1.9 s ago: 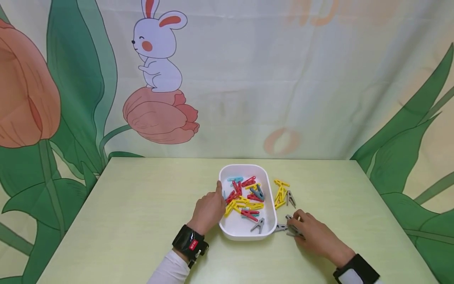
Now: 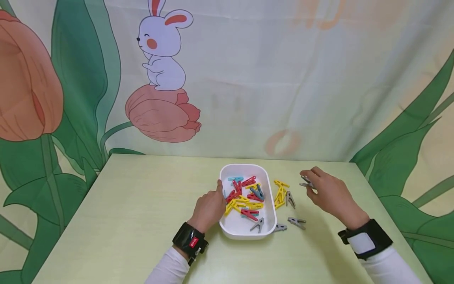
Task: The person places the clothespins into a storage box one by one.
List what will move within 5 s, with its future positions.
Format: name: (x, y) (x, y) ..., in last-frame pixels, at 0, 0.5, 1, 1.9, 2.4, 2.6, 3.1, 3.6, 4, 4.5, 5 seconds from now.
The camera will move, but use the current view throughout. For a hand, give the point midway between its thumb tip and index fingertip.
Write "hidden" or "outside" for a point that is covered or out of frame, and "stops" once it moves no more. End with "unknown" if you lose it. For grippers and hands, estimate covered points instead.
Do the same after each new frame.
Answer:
gray clothespin: (308, 183) (295, 171) (279, 174) (252, 171) (245, 178) (245, 200) stops
right hand: (290, 178) (279, 167) (263, 171) (240, 168) (232, 168) (230, 169) (237, 170) (254, 174) (267, 185) (273, 196) (273, 200)

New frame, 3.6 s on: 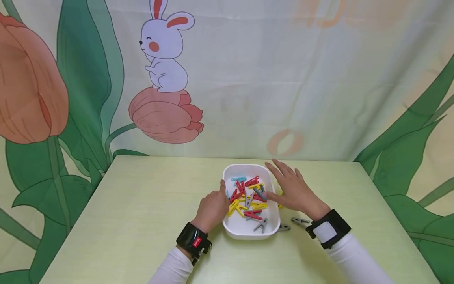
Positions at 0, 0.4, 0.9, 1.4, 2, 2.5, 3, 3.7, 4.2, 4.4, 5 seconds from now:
gray clothespin: (293, 201) (293, 201) (293, 201) (292, 199) (297, 211) (298, 211) (301, 214) (309, 204) (294, 185) (284, 183) (260, 183)
gray clothespin: (300, 222) (300, 222) (300, 222) hidden hidden (293, 215) stops
right hand: (256, 175) (269, 186) (276, 197) (276, 201) (280, 206) (281, 206) (283, 207) (287, 186) (272, 173) (264, 174) (245, 179)

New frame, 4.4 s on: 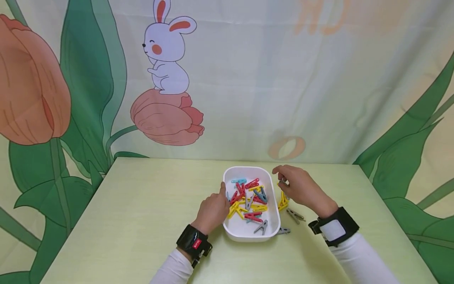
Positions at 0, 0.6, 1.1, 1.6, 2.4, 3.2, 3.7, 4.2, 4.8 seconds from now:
gray clothespin: (285, 184) (261, 184) (249, 197) (247, 218) (244, 227) stops
right hand: (265, 175) (246, 180) (235, 191) (230, 195) (241, 194) (260, 206) (264, 208) (265, 207) (262, 210)

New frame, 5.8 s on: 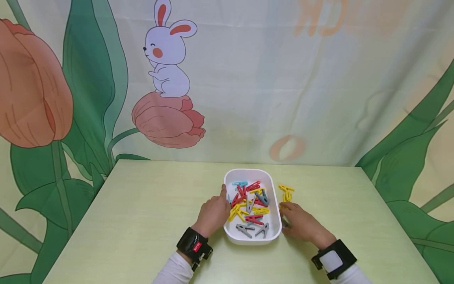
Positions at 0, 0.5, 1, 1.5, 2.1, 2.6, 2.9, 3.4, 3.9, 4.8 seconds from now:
gray clothespin: (285, 222) (288, 217) (291, 212) (292, 209) (287, 202) (279, 185) (274, 177) (261, 171) (247, 170) (233, 196)
right hand: (268, 213) (273, 209) (274, 204) (276, 202) (275, 192) (268, 179) (264, 172) (252, 168) (238, 165) (244, 163)

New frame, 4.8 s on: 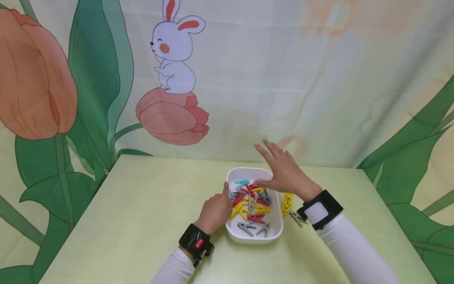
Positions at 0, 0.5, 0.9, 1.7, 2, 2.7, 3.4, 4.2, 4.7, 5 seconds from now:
gray clothespin: (297, 219) (297, 219) (297, 219) (297, 219) (297, 219) (298, 217) (299, 217) (304, 211) (306, 193) (301, 185)
right hand: (247, 163) (265, 171) (274, 180) (281, 202) (281, 206) (280, 210) (284, 211) (289, 205) (291, 188) (287, 180)

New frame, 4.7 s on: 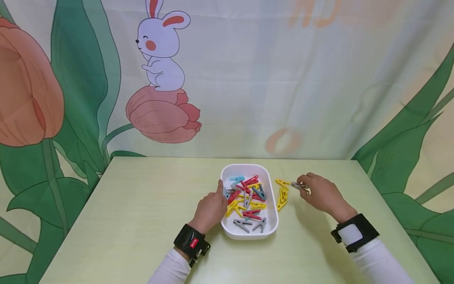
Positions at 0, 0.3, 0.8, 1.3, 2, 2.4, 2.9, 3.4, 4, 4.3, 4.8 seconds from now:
gray clothespin: (300, 187) (295, 179) (279, 171) (264, 170) (252, 176) (251, 178) (243, 186) stops
right hand: (286, 183) (282, 175) (267, 168) (253, 169) (243, 173) (241, 174) (236, 177) (247, 176) (263, 176) (268, 177) (270, 182)

